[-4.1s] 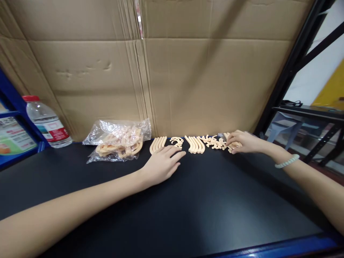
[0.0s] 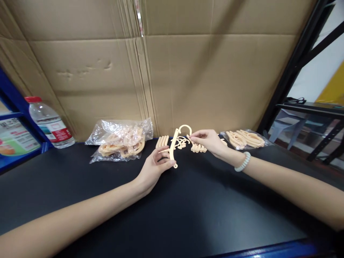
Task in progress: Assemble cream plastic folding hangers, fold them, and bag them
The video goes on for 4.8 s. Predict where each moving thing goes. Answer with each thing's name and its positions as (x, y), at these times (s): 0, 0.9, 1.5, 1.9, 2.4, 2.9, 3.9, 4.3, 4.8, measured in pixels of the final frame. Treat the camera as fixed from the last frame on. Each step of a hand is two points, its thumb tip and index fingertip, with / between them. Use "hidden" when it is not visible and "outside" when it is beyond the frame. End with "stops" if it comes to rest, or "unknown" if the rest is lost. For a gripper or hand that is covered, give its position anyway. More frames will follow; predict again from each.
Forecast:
cream hanger arm: (173, 148) (165, 164) (168, 168) (169, 170) (168, 168) (166, 155) stops
cream hanger hook: (188, 128) (191, 155) (190, 152) (191, 153) (193, 153) (194, 153) (186, 147) (184, 149) (177, 157)
left hand: (176, 161)/(171, 149) (183, 168)/(179, 166) (186, 172)/(179, 173) (186, 173)/(180, 175) (188, 173)/(179, 173) (182, 163)/(175, 159) (183, 163)/(175, 160) (182, 165)/(174, 159) (183, 167)/(174, 160)
right hand: (190, 139)/(190, 138) (187, 160)/(189, 162) (186, 167)/(189, 165) (188, 168)/(189, 167) (188, 167)/(190, 166) (184, 162)/(190, 163) (192, 146)/(191, 148) (202, 137)/(198, 141) (191, 158)/(192, 154)

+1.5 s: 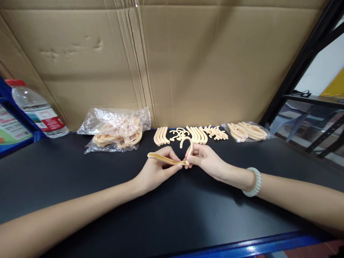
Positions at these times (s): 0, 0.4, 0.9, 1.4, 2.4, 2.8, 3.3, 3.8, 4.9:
cream hanger arm: (166, 160) (166, 162) (165, 160) (163, 147) (162, 145) (160, 145) (160, 146) (162, 146) (157, 149)
cream hanger hook: (189, 144) (190, 145) (192, 145) (194, 145) (185, 139) (183, 141) (175, 149) (175, 151) (181, 137)
cream hanger arm: hidden hidden hidden (190, 132) (193, 135) (189, 132) (197, 131) (195, 143) (201, 147)
left hand: (185, 164)/(177, 165) (184, 166)/(178, 167) (187, 166)/(177, 165) (180, 155)/(173, 151) (181, 156)/(172, 152) (181, 157)/(172, 151) (181, 159)/(171, 152) (182, 163)/(174, 155) (170, 146)/(163, 152)
right hand: (184, 159)/(188, 158) (187, 160)/(188, 160) (187, 160)/(189, 158) (183, 154)/(189, 156) (191, 138)/(190, 140) (203, 128)/(198, 132) (190, 150)/(191, 146) (185, 160)/(185, 155) (207, 148)/(205, 143)

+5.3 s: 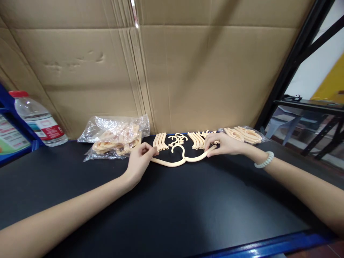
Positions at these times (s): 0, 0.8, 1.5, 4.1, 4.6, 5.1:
cream hanger hook: hidden hidden hidden hidden (181, 138) (192, 127)
left hand: (158, 147)/(154, 153) (166, 158)/(166, 161) (166, 160)/(167, 164) (156, 148)/(160, 147) (151, 149)/(157, 148) (153, 147)/(156, 150)

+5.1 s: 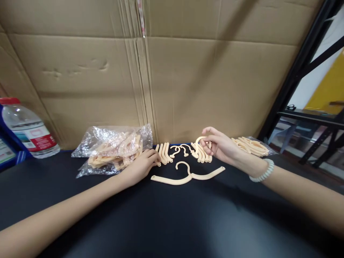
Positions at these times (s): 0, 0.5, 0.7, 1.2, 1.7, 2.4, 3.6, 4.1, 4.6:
cream hanger hook: (201, 140) (196, 161) (197, 167) (203, 180) (196, 170) (198, 170) (199, 176) (197, 173) (194, 180)
cream hanger arm: (157, 154) (167, 168) (169, 165) (170, 178) (171, 178) (162, 180) (159, 188) (161, 186) (162, 191)
left hand: (157, 161)/(160, 164) (163, 184)/(176, 191) (176, 188)/(181, 199) (176, 192)/(179, 186) (180, 200)/(175, 155) (183, 189)/(171, 191) (181, 192)/(172, 196) (183, 192)/(172, 198) (185, 195)/(172, 202)
right hand: (202, 140)/(202, 136) (201, 156)/(200, 155) (201, 157)/(201, 164) (195, 169)/(189, 167) (194, 172)/(191, 169) (199, 166)/(201, 179) (190, 182)/(195, 185) (188, 191)/(186, 187) (188, 197)/(189, 198)

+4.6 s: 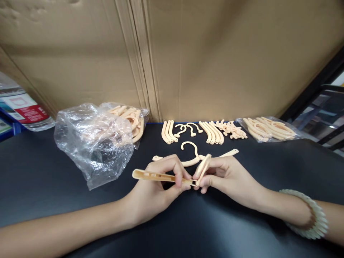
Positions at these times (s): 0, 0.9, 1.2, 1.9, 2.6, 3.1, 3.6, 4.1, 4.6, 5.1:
cream hanger hook: (205, 165) (209, 153) (212, 151) (206, 146) (191, 147) (188, 154) (188, 161) (186, 157) (186, 154) (187, 146)
cream hanger arm: (163, 177) (167, 157) (163, 155) (161, 156) (164, 158) (164, 160) (164, 165) (163, 165) (164, 164) (154, 168)
cream hanger arm: (206, 133) (206, 133) (207, 131) (207, 122) (213, 137) (209, 146) (204, 152) (211, 152) (207, 151) (216, 174)
left hand: (192, 181)/(176, 190) (193, 172)/(181, 160) (189, 166)/(171, 158) (188, 165)/(167, 158) (194, 173)/(173, 164) (198, 183)/(193, 176) (198, 189)/(190, 184) (198, 185)/(189, 183) (198, 183)/(190, 179) (165, 166)/(153, 165)
right hand: (196, 184)/(197, 185) (197, 174)/(192, 173) (213, 136)/(206, 134) (224, 121)/(220, 120) (205, 157)/(202, 154) (198, 168)/(193, 160) (194, 176)/(188, 169) (198, 180)/(195, 175) (196, 179)/(196, 175) (232, 174)/(230, 167)

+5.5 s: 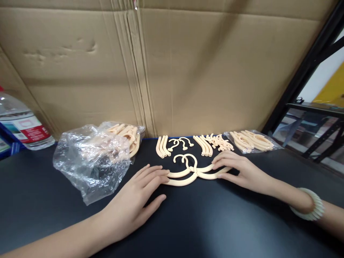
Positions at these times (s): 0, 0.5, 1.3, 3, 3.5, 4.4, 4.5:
cream hanger arm: (170, 182) (165, 184) stops
cream hanger arm: (214, 176) (207, 178) stops
empty clear plastic bag: (91, 160) (91, 160) (63, 125) (115, 132) (108, 139) (112, 125) (100, 122)
left hand: (161, 194)/(170, 183) (158, 185)/(159, 190) (116, 164)/(115, 140) (136, 130)/(130, 122) (159, 157)/(161, 148) (102, 128)/(98, 127) (98, 124)/(94, 123)
right hand: (219, 176)/(214, 171) (213, 176)/(205, 172) (218, 169)/(211, 170) (197, 141)/(195, 145) (188, 143)/(185, 144) (146, 137)/(140, 134) (154, 134)/(148, 132)

